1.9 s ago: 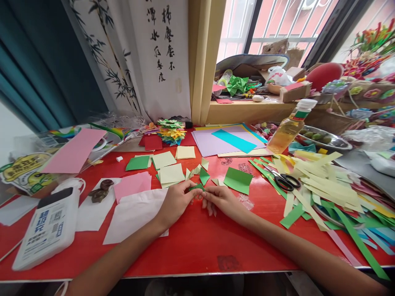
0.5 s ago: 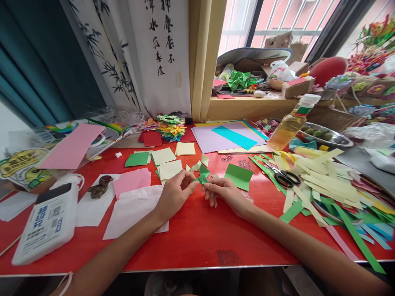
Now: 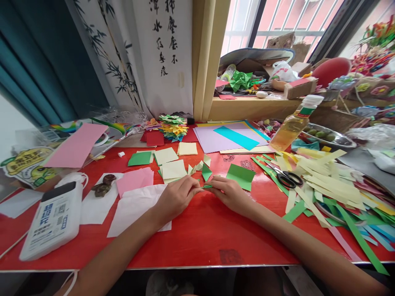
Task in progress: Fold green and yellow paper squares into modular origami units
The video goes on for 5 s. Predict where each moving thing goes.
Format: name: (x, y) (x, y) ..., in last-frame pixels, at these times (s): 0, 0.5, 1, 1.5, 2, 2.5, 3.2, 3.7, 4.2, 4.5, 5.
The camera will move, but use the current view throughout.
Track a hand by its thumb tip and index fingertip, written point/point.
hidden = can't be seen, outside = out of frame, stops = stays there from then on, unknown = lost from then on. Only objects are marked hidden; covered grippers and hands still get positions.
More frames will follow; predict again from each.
small folded green origami unit: (206, 187) (206, 187) (204, 193) (201, 184) (221, 158) stops
creased green paper square: (241, 177) (241, 177) (241, 177) (241, 177) (241, 177) (209, 178) (208, 185) (216, 187) stops
left hand: (199, 189)/(197, 191) (198, 190)/(198, 190) (200, 192)/(200, 196) (201, 185)/(200, 189) (198, 183)/(199, 186) (204, 184)/(200, 182) (196, 177)/(196, 178) (200, 192)/(211, 189) (202, 194)/(213, 192) stops
right hand: (209, 187)/(202, 189) (213, 185)/(203, 187) (208, 193)/(205, 200) (212, 183)/(211, 192) (238, 166)/(242, 164) (218, 182)/(219, 185) (211, 177)/(201, 177) (215, 173)/(205, 176) (217, 175)/(206, 177) (215, 176)/(207, 179) (214, 181)/(208, 182)

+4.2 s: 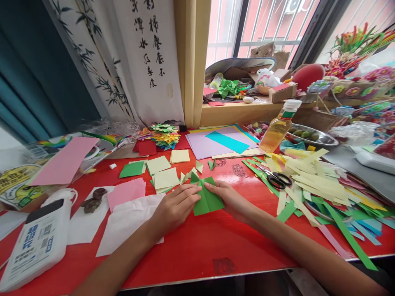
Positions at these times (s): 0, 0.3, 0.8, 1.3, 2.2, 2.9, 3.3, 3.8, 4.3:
creased green paper square: (207, 197) (207, 197) (207, 197) (204, 200) (204, 197) (203, 200) (203, 199) (201, 214) (207, 197)
left hand: (192, 203)/(203, 200) (193, 204)/(202, 200) (193, 203)/(201, 201) (195, 190)/(195, 193) (196, 192)/(194, 199) (194, 189)/(195, 195) (196, 193)/(194, 197) stops
right hand: (206, 183)/(196, 185) (204, 184)/(197, 187) (203, 189)/(198, 190) (202, 195)/(194, 180) (201, 189)/(199, 194) (199, 197)/(198, 199) (200, 195)/(200, 197) (197, 208)/(200, 212) (203, 189)/(200, 193)

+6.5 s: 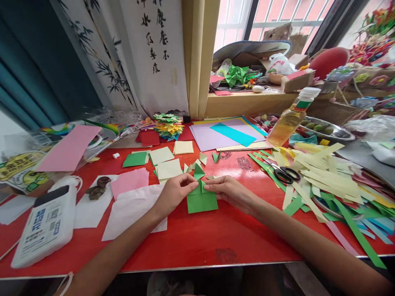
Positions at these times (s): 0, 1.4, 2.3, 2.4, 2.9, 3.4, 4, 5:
creased green paper square: (202, 198) (203, 201) (201, 171) (204, 174) (207, 183) (204, 185) (204, 190) (206, 191)
left hand: (199, 183)/(197, 187) (200, 183)/(198, 188) (188, 172)/(188, 175) (191, 174)/(191, 177) (199, 181)/(196, 182) (198, 179)/(200, 183) (198, 180)/(200, 186) (199, 181)/(198, 188)
right hand: (205, 186)/(198, 185) (204, 185)/(201, 189) (212, 172)/(207, 171) (211, 175)/(204, 174) (210, 176)/(204, 177) (212, 180)/(202, 170) (208, 181)/(200, 176) (209, 180)/(203, 188)

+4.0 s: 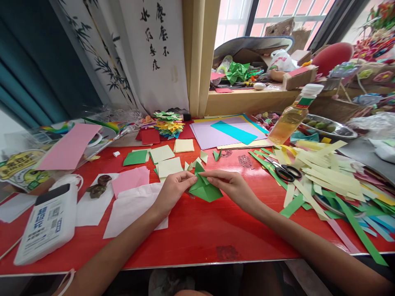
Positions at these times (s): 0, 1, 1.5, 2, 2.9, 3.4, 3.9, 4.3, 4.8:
creased green paper square: (205, 187) (207, 189) (207, 191) (206, 190) (206, 192) (205, 199) (203, 191) (203, 170) (203, 175)
left hand: (198, 178)/(201, 183) (200, 179)/(199, 186) (199, 180)/(199, 185) (199, 180)/(200, 184) (201, 181)/(201, 186) (201, 181)/(200, 187) (196, 175)/(195, 181) (192, 171)/(191, 175) (198, 180)/(195, 187)
right hand: (209, 179)/(200, 174) (210, 177)/(204, 186) (208, 179)/(204, 188) (207, 179)/(202, 187) (206, 183)/(205, 190) (204, 189)/(219, 196) (206, 181)/(214, 192) (207, 178)/(204, 180) (209, 178)/(201, 180)

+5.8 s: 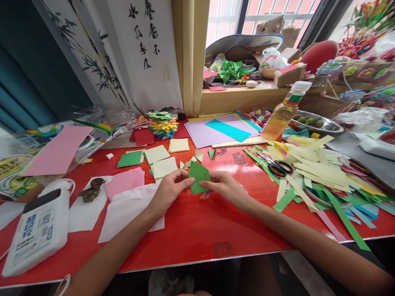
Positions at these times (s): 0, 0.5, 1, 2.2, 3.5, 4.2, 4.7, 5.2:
creased green paper square: (199, 178) (198, 180) (201, 174) (199, 182) (204, 184) (204, 189) (202, 190) (202, 192)
left hand: (195, 179)/(193, 183) (191, 177)/(188, 185) (199, 183)/(194, 190) (194, 178)/(193, 176) (193, 182)/(202, 176) (197, 183)/(202, 183) (196, 181)/(199, 181) (197, 182)/(198, 183)
right hand: (200, 182)/(193, 183) (200, 186)/(196, 190) (203, 179)/(196, 181) (204, 175)/(197, 174) (208, 170)/(199, 177) (204, 175)/(199, 182) (202, 180)/(198, 186) (201, 183)/(199, 189)

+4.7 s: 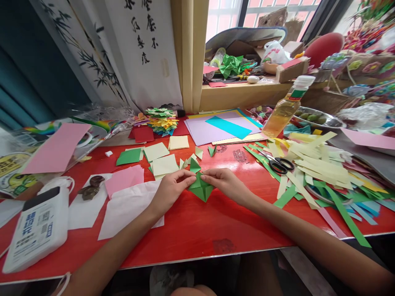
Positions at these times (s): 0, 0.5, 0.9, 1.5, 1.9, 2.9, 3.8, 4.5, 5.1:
creased green paper square: (202, 187) (202, 190) (204, 185) (202, 191) (200, 177) (204, 178) (206, 177) (199, 177) (199, 175)
left hand: (195, 178)/(198, 178) (197, 179)/(197, 180) (197, 179)/(195, 189) (198, 180)/(197, 183) (193, 176)/(193, 180) (194, 176)/(194, 187) (192, 173)/(194, 181) (194, 177)/(196, 173) (186, 172)/(195, 172)
right hand: (202, 177)/(198, 183) (200, 180)/(199, 186) (203, 175)/(204, 184) (201, 181)/(209, 189) (203, 173)/(202, 179) (203, 175)/(203, 182) (204, 174)/(202, 181) (206, 174)/(201, 172) (209, 173)/(207, 177)

